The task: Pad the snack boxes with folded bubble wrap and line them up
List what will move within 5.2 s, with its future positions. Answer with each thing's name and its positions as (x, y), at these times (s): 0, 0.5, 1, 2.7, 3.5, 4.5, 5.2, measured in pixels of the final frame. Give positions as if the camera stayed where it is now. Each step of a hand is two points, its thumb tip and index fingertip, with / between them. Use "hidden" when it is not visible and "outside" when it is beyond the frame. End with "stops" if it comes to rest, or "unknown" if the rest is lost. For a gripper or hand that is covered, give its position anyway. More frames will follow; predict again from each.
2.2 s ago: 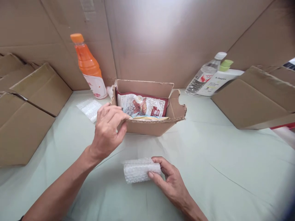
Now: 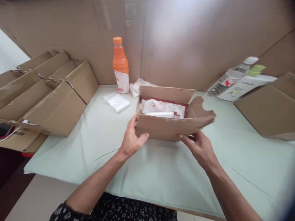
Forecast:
rolled bubble wrap pad: (160, 115) (120, 125) (84, 120) hidden hidden hidden hidden
cardboard box with white and maroon snack bags: (167, 117) (123, 121) (78, 117) hidden (95, 83) stops
cardboard box with red snack bags: (272, 109) (272, 109) (272, 109) (272, 109) (272, 109) outside (239, 167)
bubble wrap sheet: (117, 103) (117, 103) (117, 103) (132, 117) (149, 112) (146, 110) (146, 110)
bubble wrap sheet: (116, 103) (116, 103) (116, 103) (130, 117) (151, 113) (161, 117) (161, 117)
left hand: (147, 135)/(139, 115) (109, 153)/(98, 137) (85, 153)/(69, 144) unknown
right hand: (179, 135)/(183, 131) (143, 130)/(146, 123) (124, 115)/(120, 105) (142, 127)/(137, 125) (156, 125)/(149, 120) outside (269, 192)/(265, 190)

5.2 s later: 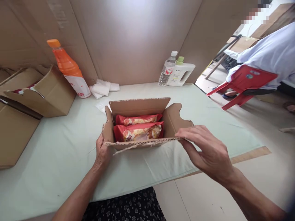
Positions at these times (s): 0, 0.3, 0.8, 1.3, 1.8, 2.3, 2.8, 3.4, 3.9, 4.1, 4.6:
cardboard box with red snack bags: (144, 126) (137, 133) (138, 130) (140, 129) (139, 123) (163, 106) (164, 97) (160, 96) stops
right hand: (180, 138)/(174, 137) (177, 162)/(165, 160) (179, 152)/(167, 143) (177, 149)/(180, 130) (169, 136)/(167, 136) (182, 114)/(184, 113) (177, 105)/(183, 99) (133, 127)/(131, 122) (129, 122)/(124, 117) (128, 120)/(125, 121) (117, 127)/(117, 121)

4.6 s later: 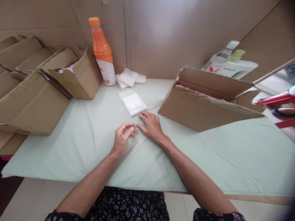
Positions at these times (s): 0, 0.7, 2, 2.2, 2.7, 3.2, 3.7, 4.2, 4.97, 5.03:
bubble wrap sheet: (134, 103) (131, 105) (168, 114) (172, 111) (154, 121) (135, 142) (113, 138) (114, 134) (124, 160) (125, 163)
bubble wrap sheet: (132, 103) (129, 106) (126, 128) (117, 135) (106, 135) stops
left hand: (135, 127)/(134, 126) (131, 124)/(129, 121) (118, 134)/(117, 133) (109, 139)/(106, 138) (98, 141)/(98, 141) (126, 141)/(129, 140) (101, 137)/(100, 134) (87, 151)/(85, 133) (108, 182)/(113, 181) (106, 182)/(113, 180)
right hand: (138, 124)/(138, 117) (143, 114)/(140, 115) (163, 122)/(165, 115) (168, 118)/(170, 114) (160, 122)/(161, 126) (148, 137)/(152, 140) (149, 140)/(141, 126) (141, 135)/(141, 136) (137, 139)/(135, 133) (138, 140)/(136, 138)

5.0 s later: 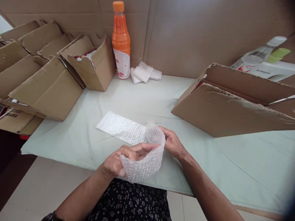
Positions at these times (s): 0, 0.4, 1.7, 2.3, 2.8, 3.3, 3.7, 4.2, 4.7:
bubble wrap sheet: (148, 160) (137, 161) (135, 155) (136, 149) (136, 144) (135, 156) (130, 156) (125, 132) (129, 131)
left hand: (125, 175)/(130, 174) (118, 150)/(141, 139) (123, 148)/(144, 135) (120, 150)/(134, 143) (114, 146)/(123, 140) (121, 154)/(135, 149) (105, 148)/(104, 151) (102, 126)/(101, 129) (107, 120)/(107, 122)
right hand: (152, 137)/(149, 135) (152, 139)/(146, 134) (149, 145)/(148, 146) (151, 138)/(153, 143) (162, 134)/(159, 138) (151, 156)/(143, 136) (154, 159)/(155, 159) (142, 130)/(143, 131) (145, 129)/(148, 132)

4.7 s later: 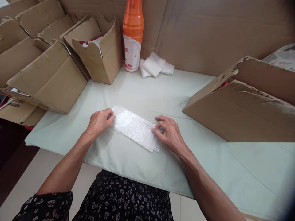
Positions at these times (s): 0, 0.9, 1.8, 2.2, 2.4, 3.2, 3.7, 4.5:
bubble wrap sheet: (136, 130) (142, 130) (141, 133) (141, 127) (141, 126) (141, 122) stops
bubble wrap sheet: (133, 128) (140, 127) (141, 129) (141, 124) (140, 124) (141, 121) (142, 122) (143, 122)
left hand: (113, 117)/(113, 118) (134, 102)/(137, 97) (134, 145)/(137, 140) (130, 155)/(141, 138) (133, 146)/(140, 137) (134, 138)/(138, 136) (134, 138)/(137, 137) (134, 137)/(137, 133)
right hand: (154, 129)/(156, 131) (156, 141)/(154, 129) (148, 148)/(144, 144) (153, 145)/(147, 137) (153, 144)/(148, 136) (155, 146)/(154, 135) (149, 141)/(145, 140) (150, 139)/(148, 142)

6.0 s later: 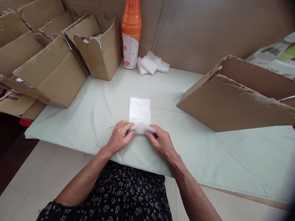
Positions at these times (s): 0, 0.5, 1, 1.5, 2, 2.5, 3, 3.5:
bubble wrap sheet: (140, 116) (140, 116) (140, 116) (140, 116) (138, 114) (138, 122) (135, 129) (133, 123)
bubble wrap sheet: (140, 115) (140, 115) (140, 115) (140, 115) (138, 113) (138, 121) (135, 128) (132, 122)
left hand: (133, 130)/(136, 127) (133, 130)/(136, 127) (132, 129)/(134, 122) (132, 132)/(135, 131) (132, 128)/(133, 118) (133, 132)/(136, 127) (131, 136)/(135, 130) (123, 127)/(117, 115)
right hand: (147, 132)/(144, 130) (147, 132)/(144, 131) (156, 130)/(155, 123) (157, 133)/(160, 120) (145, 130)/(141, 127) (148, 136)/(145, 130) (143, 137)/(139, 132) (137, 131)/(136, 126)

